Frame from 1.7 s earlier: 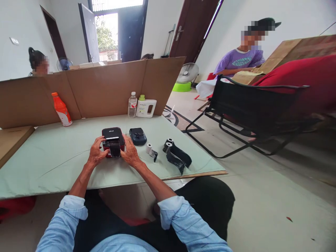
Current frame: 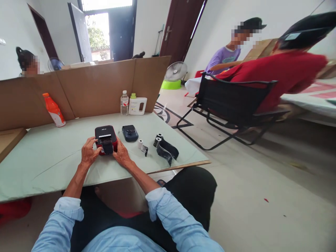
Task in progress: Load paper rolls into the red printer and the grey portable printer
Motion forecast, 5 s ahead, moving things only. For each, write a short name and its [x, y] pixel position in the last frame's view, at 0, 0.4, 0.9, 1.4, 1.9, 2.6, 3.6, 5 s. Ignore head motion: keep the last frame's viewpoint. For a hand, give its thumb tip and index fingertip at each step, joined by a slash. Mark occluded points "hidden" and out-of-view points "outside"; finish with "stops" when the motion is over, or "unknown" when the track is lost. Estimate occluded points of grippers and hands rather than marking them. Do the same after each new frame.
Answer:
thin black paper roll: hidden hidden hidden hidden hidden [108, 141] [106, 136] [114, 137]
left hand: [100, 148]/[99, 141] [100, 147]/[100, 143] [99, 147]/[98, 142] [99, 146]/[99, 142] [100, 146]/[102, 139] [108, 149]/[103, 129] [109, 148]/[102, 130] [112, 136]/[115, 135]
right hand: [111, 149]/[115, 135] [111, 149]/[115, 135] [110, 149]/[114, 135] [110, 149]/[113, 135] [110, 150]/[114, 136] [111, 149]/[116, 135] [110, 132]/[110, 136] [132, 150]/[131, 151]

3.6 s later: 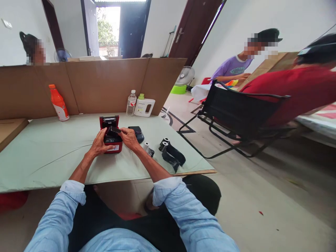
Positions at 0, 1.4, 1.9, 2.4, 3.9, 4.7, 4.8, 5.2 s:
thin black paper roll: [112, 134] [121, 136] [160, 130] [177, 134] [165, 139] stops
black paper roll with white core: [163, 146] [163, 146] [163, 146] [163, 146] [166, 135] [139, 156] [132, 155] [113, 134]
left hand: [114, 147]/[108, 127] [119, 135]/[122, 134] [158, 130]/[165, 131] [174, 133]/[180, 134] [164, 137]/[174, 136] [141, 158]/[147, 158] [134, 157]/[139, 157] [109, 133]/[113, 131]
right hand: [116, 130]/[116, 135] [141, 151]/[140, 152] [192, 157]/[187, 160] [201, 157]/[194, 157] [212, 163]/[210, 158] [149, 160]/[144, 157] [142, 159]/[137, 157] [119, 137]/[114, 135]

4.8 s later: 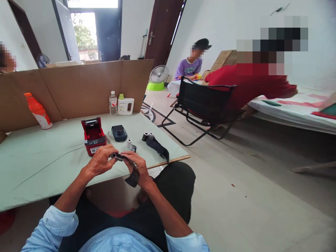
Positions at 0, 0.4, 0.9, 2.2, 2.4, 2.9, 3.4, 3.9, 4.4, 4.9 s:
black paper roll with white core: [115, 155] [96, 138] [96, 139] [92, 134] [93, 133] [95, 134] [94, 139] [93, 141] [95, 143] hidden
left hand: [116, 158]/[120, 157] [92, 138]/[95, 135] [91, 140]/[93, 139] [93, 137]/[89, 139] [92, 136]/[90, 137] [91, 138]/[93, 138] unknown
right hand: [123, 158]/[119, 157] [102, 141]/[97, 139] [101, 140]/[96, 140] [97, 135]/[90, 133] [95, 134]/[90, 131] [94, 133]/[91, 133] [95, 141]/[91, 139] [97, 149]/[92, 145] [100, 153]/[93, 149] [99, 152]/[93, 149]

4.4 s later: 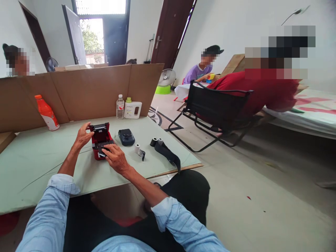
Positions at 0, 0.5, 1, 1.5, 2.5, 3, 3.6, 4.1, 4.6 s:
left hand: [92, 133]/[92, 123] [95, 148]/[97, 139] [97, 152]/[97, 141] [97, 153]/[96, 140] [104, 155]/[94, 138] [104, 154]/[94, 138] [105, 155]/[93, 139] [105, 155]/[96, 141] [105, 156]/[95, 140]
right hand: [107, 156]/[100, 151] [106, 155]/[100, 152] [105, 154]/[103, 144] [110, 150]/[108, 138] [105, 156]/[110, 141] stops

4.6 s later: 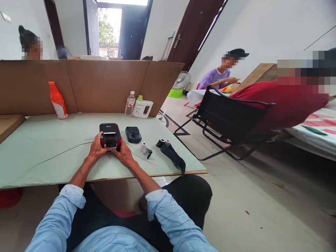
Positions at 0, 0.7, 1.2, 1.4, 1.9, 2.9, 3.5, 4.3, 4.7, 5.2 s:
red and black printer: [110, 137] [110, 137] [110, 137] [110, 136] [110, 137] [83, 134] [83, 134] [82, 134] [85, 133] [88, 132]

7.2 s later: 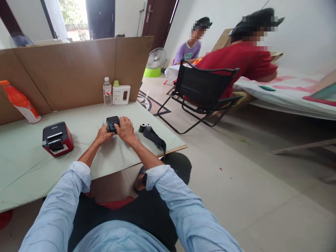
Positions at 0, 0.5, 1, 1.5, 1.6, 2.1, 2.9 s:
grey portable printer: [113, 124] [114, 124] [112, 125] [107, 122] [103, 124] [97, 138] [97, 138]
left hand: [114, 134]/[112, 129] [113, 135]/[113, 130] [114, 134]/[112, 129] [108, 132]/[107, 128] [104, 133]/[103, 129] [93, 145]/[91, 136] [91, 139]/[91, 129]
right hand: [116, 125]/[119, 121] [125, 132]/[126, 127] [113, 124]/[117, 122] [106, 123]/[111, 120] [102, 126]/[107, 120] [98, 147]/[102, 132] [99, 146]/[101, 133]

